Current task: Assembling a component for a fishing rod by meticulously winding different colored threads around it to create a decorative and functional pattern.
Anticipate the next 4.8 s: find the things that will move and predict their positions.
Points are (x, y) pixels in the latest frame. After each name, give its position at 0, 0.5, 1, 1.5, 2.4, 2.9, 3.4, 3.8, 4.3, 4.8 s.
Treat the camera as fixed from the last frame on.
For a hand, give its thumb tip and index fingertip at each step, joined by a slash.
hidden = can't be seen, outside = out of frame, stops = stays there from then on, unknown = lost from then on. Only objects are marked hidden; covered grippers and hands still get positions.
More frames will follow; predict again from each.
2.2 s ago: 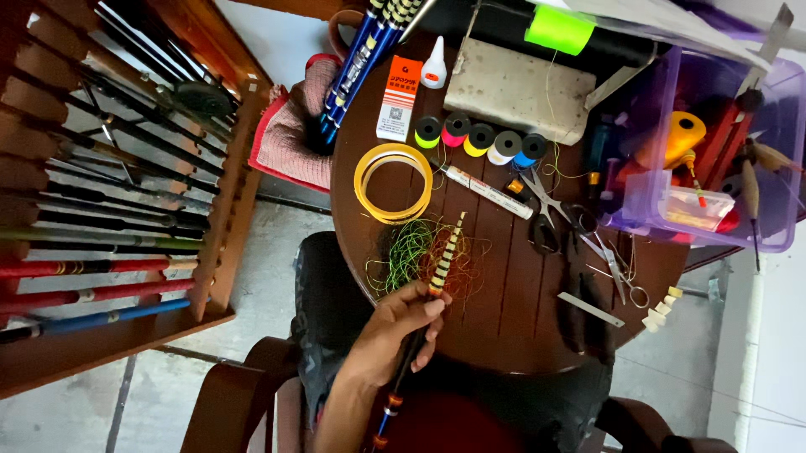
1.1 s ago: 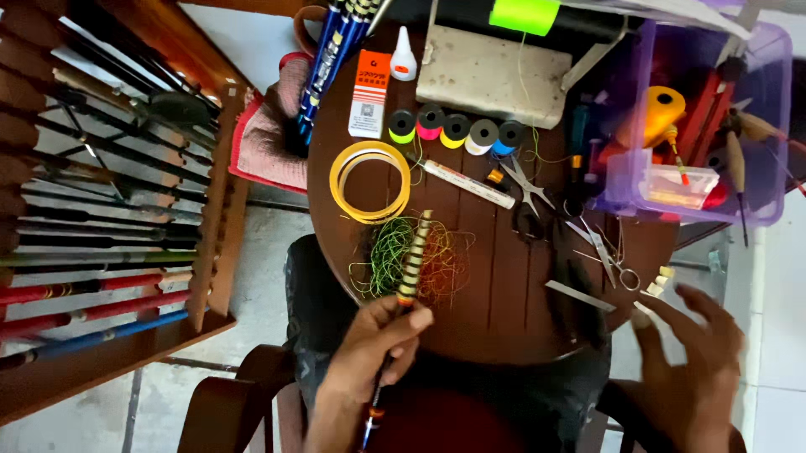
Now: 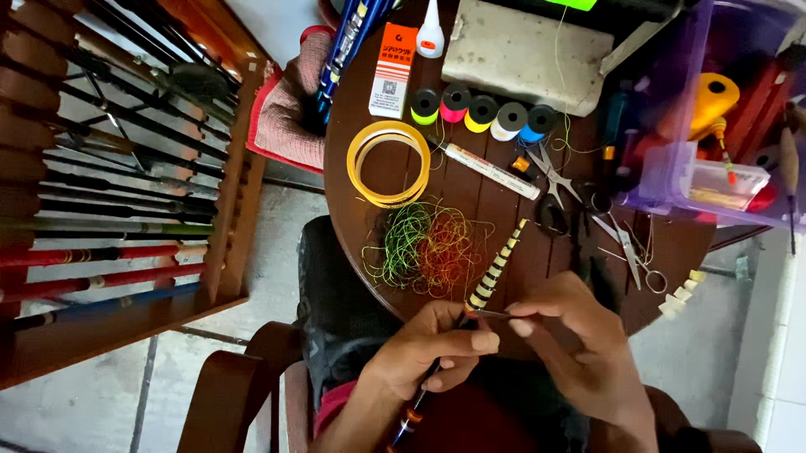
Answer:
telescopic fishing rod with striped tip: (451, 342) (453, 343) (452, 342) (385, 315) (338, 317) (408, 330) (460, 327) stops
thin metal cutter blade: (504, 316) (498, 316) (514, 312) (621, 306) (611, 301) (605, 297) stops
strand of orange thread: (472, 308) (476, 311) (474, 310) (396, 269) (342, 269) (424, 286) (483, 288) (479, 287) (480, 290) (485, 294)
left hand: (494, 343)/(487, 348) (496, 347)/(520, 336) (500, 350)/(492, 350) (424, 289)/(422, 292) (361, 286)/(374, 284) (430, 305)/(442, 305) (486, 314)/(491, 322) (481, 315)/(476, 313) (480, 321)/(474, 305) (487, 325)/(481, 308)
right hand: (516, 323)/(510, 311) (506, 325)/(502, 313) (526, 321)/(524, 308) (625, 307)/(619, 301) (472, 340)/(462, 342) (485, 295)/(482, 245) (495, 290)/(503, 301) (515, 295)/(530, 318) (483, 297)/(484, 308) (501, 297)/(501, 316)

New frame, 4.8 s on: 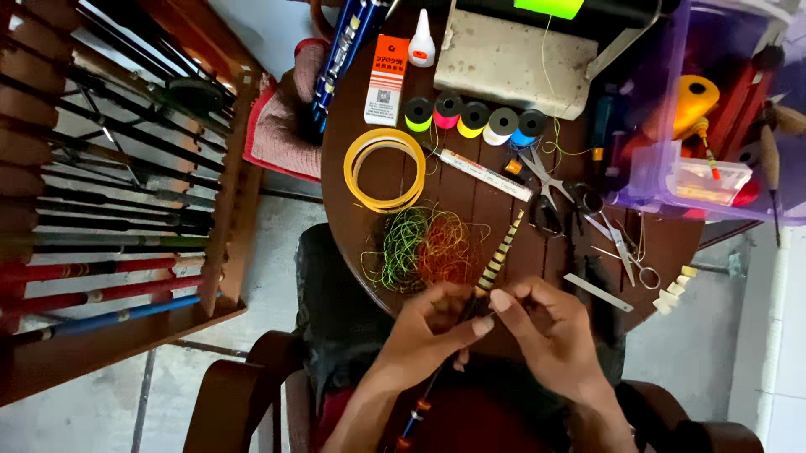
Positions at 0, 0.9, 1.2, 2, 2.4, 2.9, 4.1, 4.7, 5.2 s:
telescopic fishing rod with striped tip: (460, 328) (452, 326) (448, 326) (436, 321) (433, 320) (429, 316) (423, 309) (399, 307) (371, 301)
strand of orange thread: (482, 293) (487, 299) (498, 300) (487, 299) (501, 305) (516, 305) (567, 325) (557, 361) hidden
left hand: (486, 324)/(479, 307) (482, 323)/(468, 320) (471, 318)/(475, 307) (467, 317)/(451, 306) (457, 307)/(452, 306) (450, 303)/(446, 301) (455, 300)/(440, 297) (417, 287)/(411, 287) (387, 281)/(383, 282)
right hand: (499, 296)/(499, 314) (552, 307)/(533, 323) (553, 301)/(539, 315) (520, 319)/(513, 326) (553, 334)/(556, 349) (587, 332)/(589, 345) (741, 383)/(718, 376) (571, 364)/(563, 348) (463, 277)/(471, 240)

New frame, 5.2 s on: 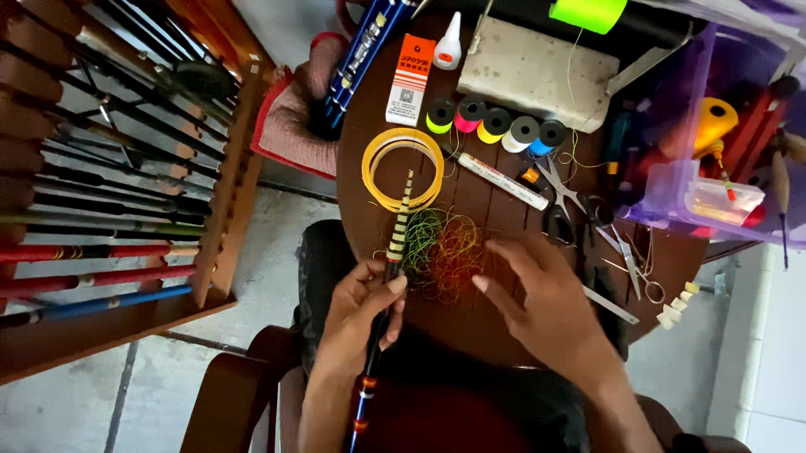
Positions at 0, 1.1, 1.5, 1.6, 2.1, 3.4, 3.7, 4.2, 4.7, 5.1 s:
telescopic fishing rod with striped tip: (384, 302) (383, 302) (386, 303) (390, 304) (456, 318) (431, 311) (447, 314) (448, 314) (452, 319) (462, 324)
left hand: (402, 282)/(397, 283) (402, 279)/(392, 280) (405, 281)/(397, 281) (411, 282)/(406, 282) (459, 309)/(457, 279) (434, 294)/(440, 269) (454, 301)/(452, 263) (454, 299)/(454, 265) (467, 310)/(455, 270) (486, 321)/(480, 308)
right hand: (480, 283)/(489, 246) (444, 280)/(470, 226) (447, 257)/(457, 210) (445, 259)/(449, 214) (481, 297)/(468, 300) (486, 289)/(486, 261) (478, 284)/(480, 288) (494, 281)/(496, 294) (480, 295)/(474, 290) (505, 298)/(498, 317)

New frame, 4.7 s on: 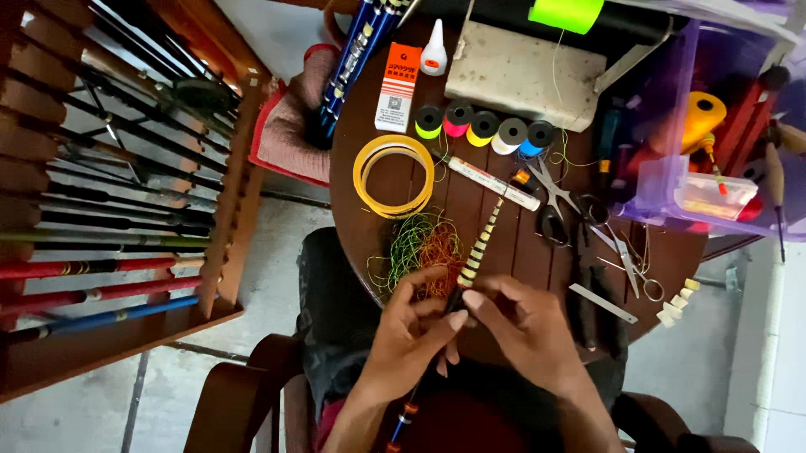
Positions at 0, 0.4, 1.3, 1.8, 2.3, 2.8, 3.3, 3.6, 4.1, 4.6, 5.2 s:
telescopic fishing rod with striped tip: (447, 323) (458, 328) (443, 326) (438, 325) (433, 324) (419, 311) (410, 306) (404, 303) (352, 303) (358, 301) (376, 295)
left hand: (460, 315)/(449, 274) (481, 325)/(476, 312) (455, 313)/(475, 315) (445, 299)/(465, 308) (453, 308)/(450, 311) (450, 308)/(440, 303) (437, 297)/(424, 288) (416, 287)/(420, 285) (360, 282)/(362, 276) (360, 279)/(354, 279) (386, 277)/(380, 274)
right hand: (474, 299)/(468, 294) (497, 301)/(492, 321) (538, 314)/(526, 336) (592, 332)/(574, 349) (673, 370)/(645, 382) outside unknown

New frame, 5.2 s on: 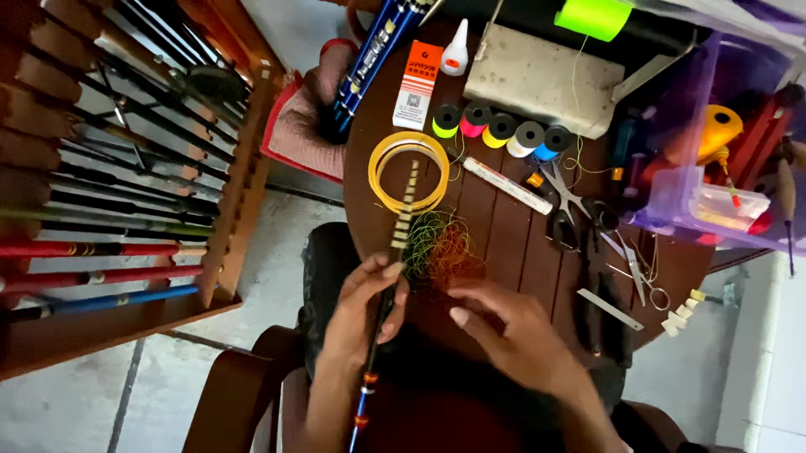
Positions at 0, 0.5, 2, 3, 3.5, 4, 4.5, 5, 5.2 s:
telescopic fishing rod with striped tip: (387, 289) (481, 271) (481, 324) (492, 324) (495, 326) (493, 326) (491, 322) (476, 310) (476, 310)
thin metal cutter blade: (609, 310) (609, 310) (609, 310) (540, 342) (528, 336) (529, 330) (527, 331) (604, 309) (596, 309)
left hand: (397, 272)/(391, 269) (508, 237)/(499, 240) (466, 336)/(480, 353) (470, 330)/(492, 353) (469, 331)/(496, 357) (469, 330)/(494, 354) (472, 330)/(480, 347) (458, 321)/(462, 336) (456, 321)/(470, 334)
right hand: (459, 311)/(451, 289) (476, 291)/(474, 302) (557, 301)/(544, 280) (553, 348)/(540, 343) (540, 346)/(528, 331) (537, 341)/(530, 327) (538, 343)/(528, 331) (609, 319)/(606, 311) (600, 318)/(600, 311)

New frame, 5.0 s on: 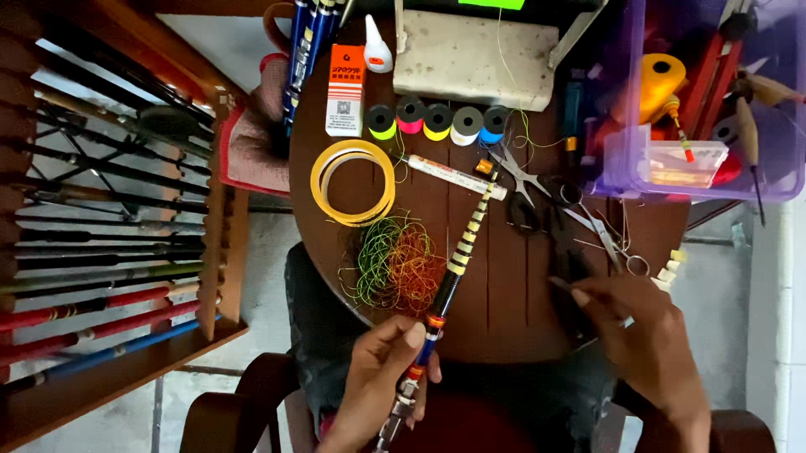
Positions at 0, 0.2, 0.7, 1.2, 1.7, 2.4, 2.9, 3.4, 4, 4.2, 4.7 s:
telescopic fishing rod with striped tip: (438, 315) (437, 315) (455, 327) (457, 327) (450, 318) (431, 293) (437, 283) (432, 283) (421, 299) (421, 303) (430, 294)
left hand: (419, 330)/(428, 343) (416, 331)/(436, 340) (436, 337)/(446, 351) (439, 336)/(445, 356) (450, 338)/(448, 329) (438, 316)/(432, 320) (442, 313)/(432, 299) (428, 299)/(443, 299) (433, 309)/(436, 305) (428, 313)/(437, 308) (440, 310)/(430, 302)
right hand: (582, 298)/(578, 289) (574, 297)/(574, 289) (472, 332)/(479, 331) (491, 311)/(488, 323) (478, 313)/(471, 321) (458, 298)/(466, 283) (444, 302)/(439, 306) (458, 291)/(453, 295) (466, 293)/(461, 299) (464, 292)/(461, 300) (482, 317)/(485, 334)

